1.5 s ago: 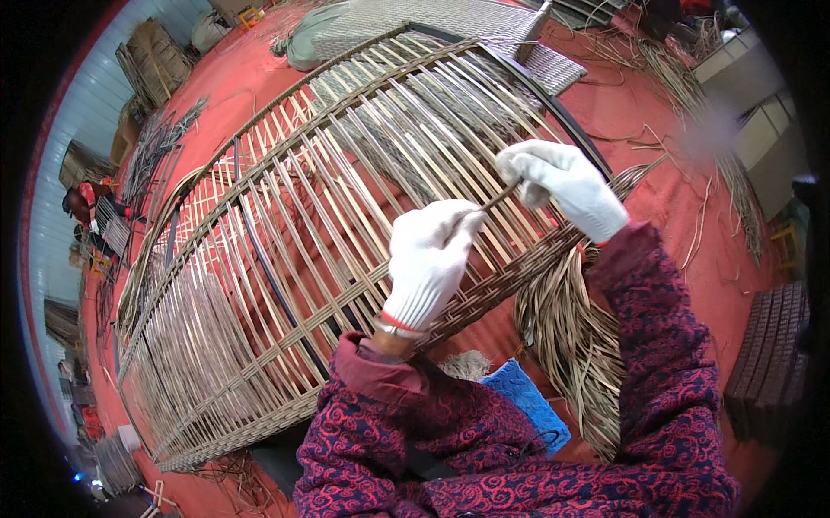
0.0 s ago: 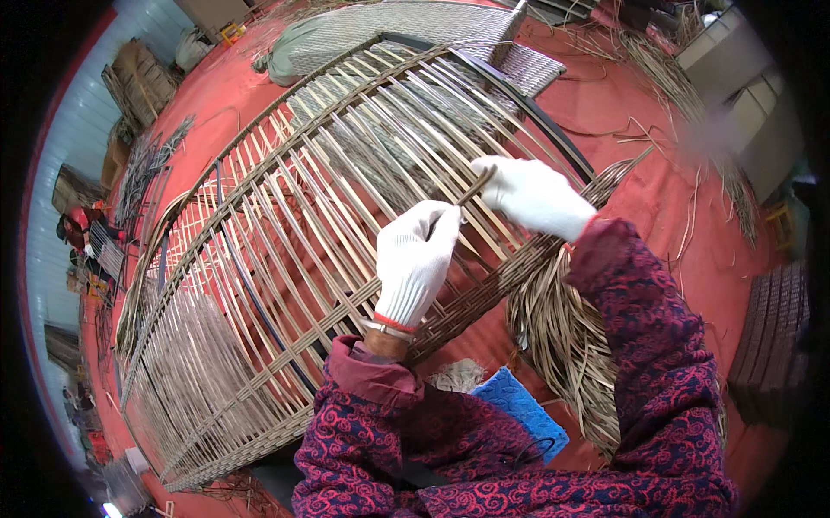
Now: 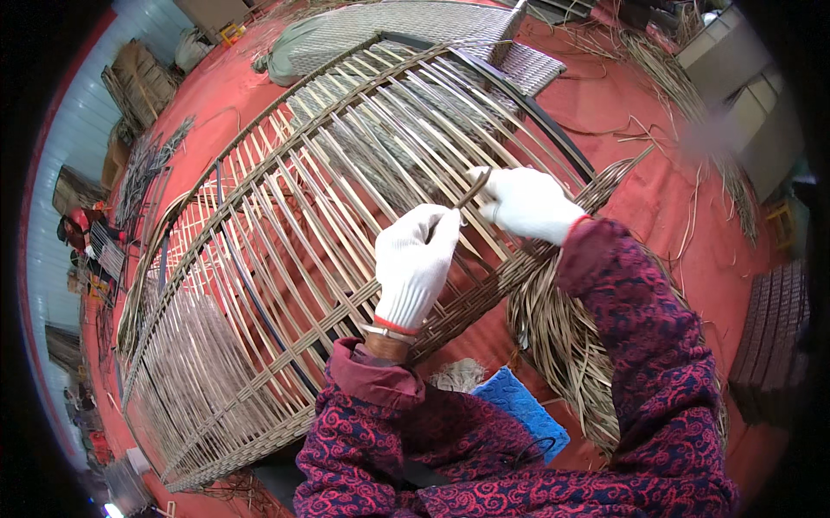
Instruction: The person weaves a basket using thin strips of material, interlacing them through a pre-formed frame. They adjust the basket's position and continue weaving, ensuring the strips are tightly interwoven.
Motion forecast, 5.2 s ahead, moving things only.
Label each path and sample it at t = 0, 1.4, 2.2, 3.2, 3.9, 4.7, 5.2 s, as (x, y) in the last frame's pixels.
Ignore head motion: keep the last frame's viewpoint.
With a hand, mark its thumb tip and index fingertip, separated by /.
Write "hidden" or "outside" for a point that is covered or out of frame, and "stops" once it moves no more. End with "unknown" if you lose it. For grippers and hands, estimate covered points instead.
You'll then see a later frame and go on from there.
large wicker basket frame: (324, 259) (324, 259) (324, 259) (324, 259) (337, 243) (342, 242) (345, 229)
thin brown weaving strip: (469, 194) (489, 185) (561, 163) (549, 165) (493, 207) stops
left hand: (457, 213)/(454, 218) (484, 199)/(480, 212) (549, 176)/(551, 152) (542, 171)/(532, 171) (452, 351)/(464, 297) (447, 354)/(453, 301) (444, 351)/(448, 303)
right hand: (494, 203)/(490, 189) (515, 188)/(505, 167) (587, 163)/(586, 156) (555, 177)/(558, 169) (586, 152)/(593, 149) (609, 145)/(616, 145) (643, 154)/(642, 128)

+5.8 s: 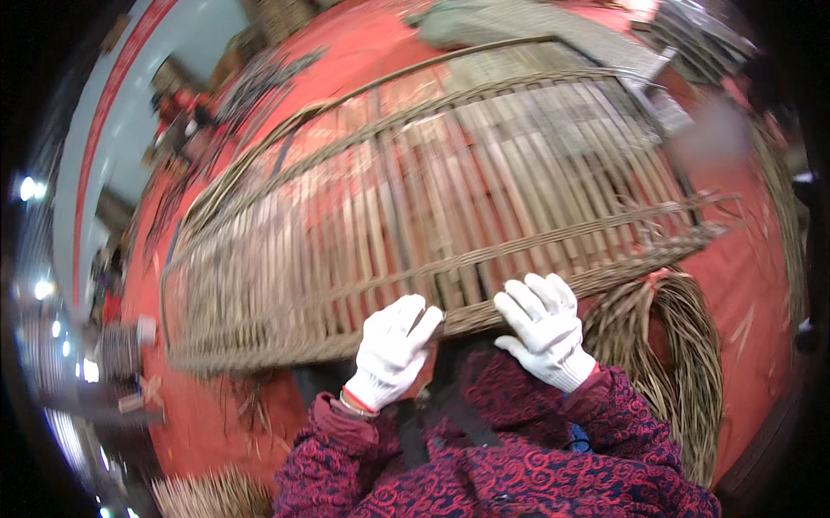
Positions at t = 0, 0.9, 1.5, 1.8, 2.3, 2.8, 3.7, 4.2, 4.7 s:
large wicker basket frame: (402, 214) (323, 261) (373, 233) (383, 231) (385, 230) (418, 218) (452, 208) (482, 199) (507, 185)
thin brown weaving strip: (467, 254) (467, 254) (413, 273) (429, 270) (429, 271) (418, 247) (525, 240) (568, 233) (586, 229)
left hand: (422, 350)/(434, 315) (357, 358)/(334, 329) (375, 323)/(368, 294) (402, 306)/(397, 279) (399, 275)/(394, 265) (387, 260)/(383, 254) (531, 273)/(531, 258) (540, 290)/(539, 265) (539, 294)/(538, 280)
right hand: (509, 345)/(506, 298) (481, 339)/(450, 300) (471, 273)/(457, 253) (465, 264)/(460, 259) (459, 279)/(456, 275) (450, 286)/(443, 257) (546, 265)/(545, 249) (617, 230)/(614, 215) (626, 241)/(632, 218)

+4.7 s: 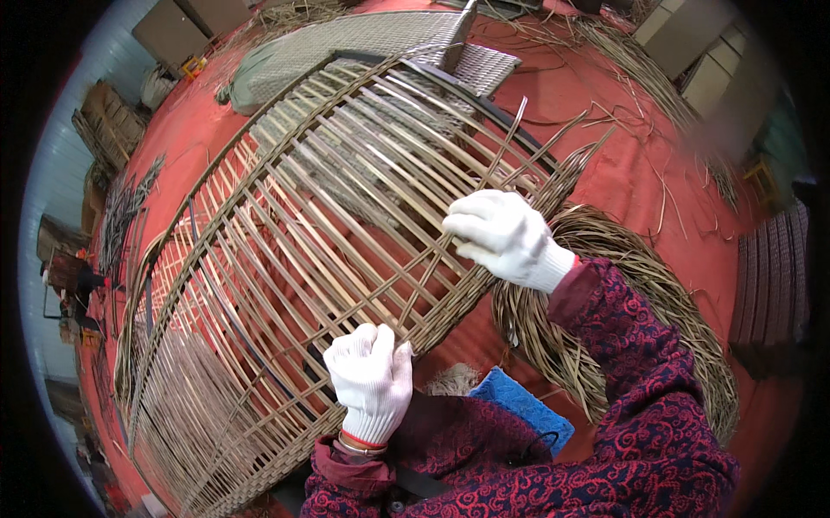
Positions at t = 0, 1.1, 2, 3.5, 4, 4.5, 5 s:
large wicker basket frame: (305, 272) (365, 191) (365, 191) (227, 365) (206, 408) (193, 429) (188, 447)
thin brown weaving strip: (421, 255) (528, 111) (341, 308) stops
left hand: (403, 351)/(391, 342) (529, 128)/(523, 105) (552, 210)/(550, 150) (329, 448)/(273, 414) (307, 461)/(280, 437) (253, 467)/(219, 456) (250, 494)/(225, 488)
right hand: (471, 244)/(462, 220) (528, 147)/(520, 148) (528, 93)/(517, 95) (376, 417)/(313, 383) (354, 430)/(307, 414) (302, 468)/(244, 452) (297, 470)/(255, 469)

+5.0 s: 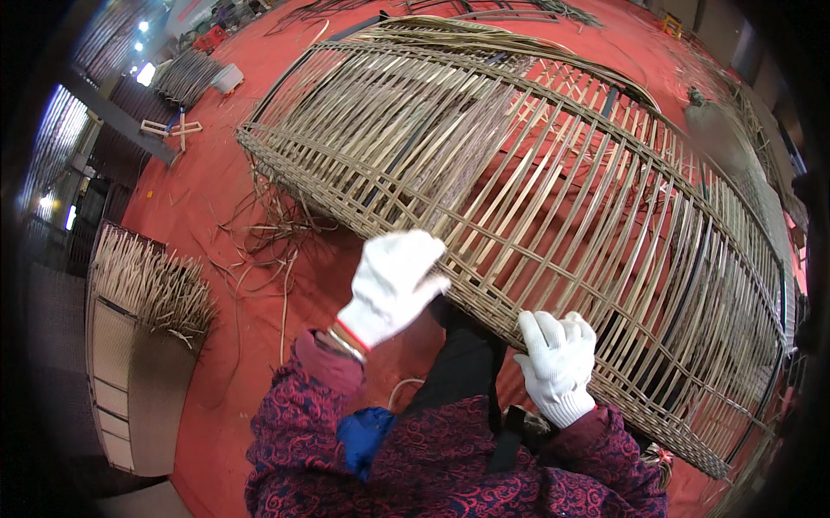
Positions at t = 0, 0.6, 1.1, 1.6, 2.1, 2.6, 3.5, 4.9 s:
large wicker basket frame: (545, 214) (540, 214) (546, 217) (626, 264) (674, 308) (708, 315) (689, 299) (685, 281)
thin brown weaving strip: (532, 255) (532, 255) (532, 255) (532, 255) (532, 255) (532, 255) (532, 255) (695, 275)
left hand: (440, 285)/(440, 248) (381, 269)/(404, 223) (361, 257)/(391, 216) (397, 274)/(436, 244) (534, 362)/(583, 343) (525, 368)/(565, 351) (409, 212)/(411, 202) (606, 185)/(631, 168)
right hand: (523, 359)/(525, 315) (499, 345)/(500, 291) (497, 335)/(498, 300) (559, 382)/(589, 339) (592, 387)/(599, 365) (616, 423)/(646, 409) (755, 415)/(753, 414) (761, 341)/(770, 331)

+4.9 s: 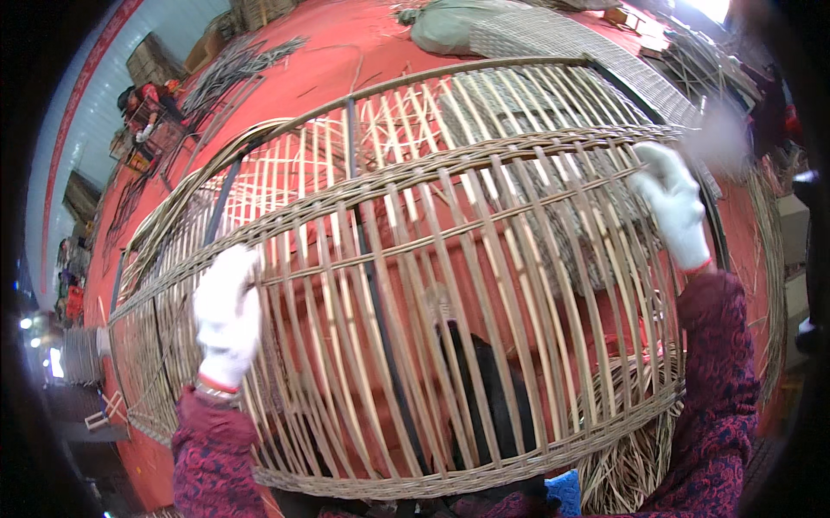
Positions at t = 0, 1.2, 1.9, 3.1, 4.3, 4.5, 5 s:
large wicker basket frame: (389, 291) (436, 274) (382, 285) (297, 358) (360, 311) (347, 321) (327, 331)
thin brown weaving strip: (434, 238) (493, 164) (455, 168) (241, 270) (366, 262) (347, 276) (331, 281)
left hand: (248, 293)/(245, 257) (396, 188)/(397, 155) (409, 185)/(410, 155) (293, 483)/(257, 456) (260, 360)/(259, 333) (258, 347)/(256, 323) (311, 323)/(284, 269)
right hand: (634, 179)/(637, 151) (577, 202)/(572, 174) (636, 166)/(629, 149) (495, 449)/(462, 445) (550, 147)/(545, 136) (556, 151)/(551, 129) (431, 210)/(375, 181)

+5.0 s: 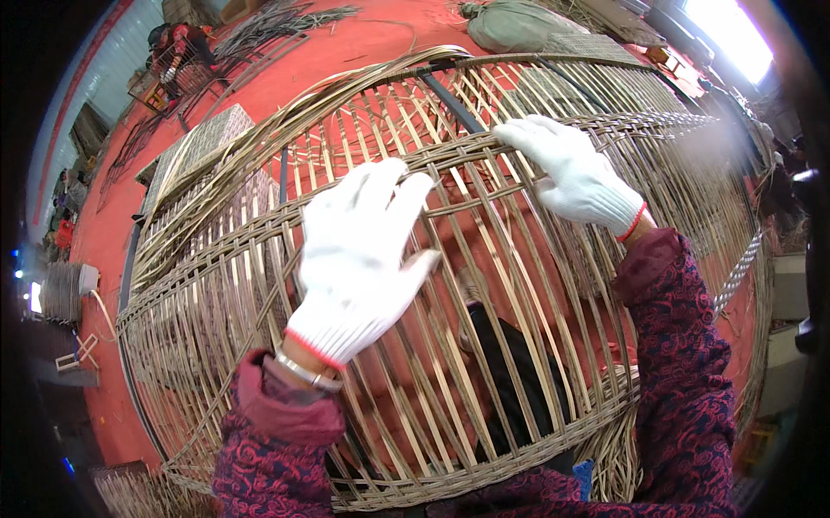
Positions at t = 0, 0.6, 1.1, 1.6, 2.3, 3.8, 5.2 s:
large wicker basket frame: (441, 259) (461, 243) (391, 302) (285, 367) (326, 363) (253, 384) (242, 378)
thin brown weaving strip: (460, 206) (458, 161) (221, 371) (221, 371) (221, 371) (221, 371) (242, 419)
left hand: (415, 251)/(414, 182) (407, 181)/(403, 150) (279, 396)/(272, 358) (273, 494)/(236, 468) (270, 482)/(244, 456) (262, 499)/(223, 467) (174, 441)/(170, 428)
right hand: (542, 171)/(504, 131) (502, 156)/(485, 127) (500, 283)/(471, 254) (366, 489)/(302, 461) (357, 483)/(316, 467) (445, 462)/(426, 406) (269, 503)/(239, 485)

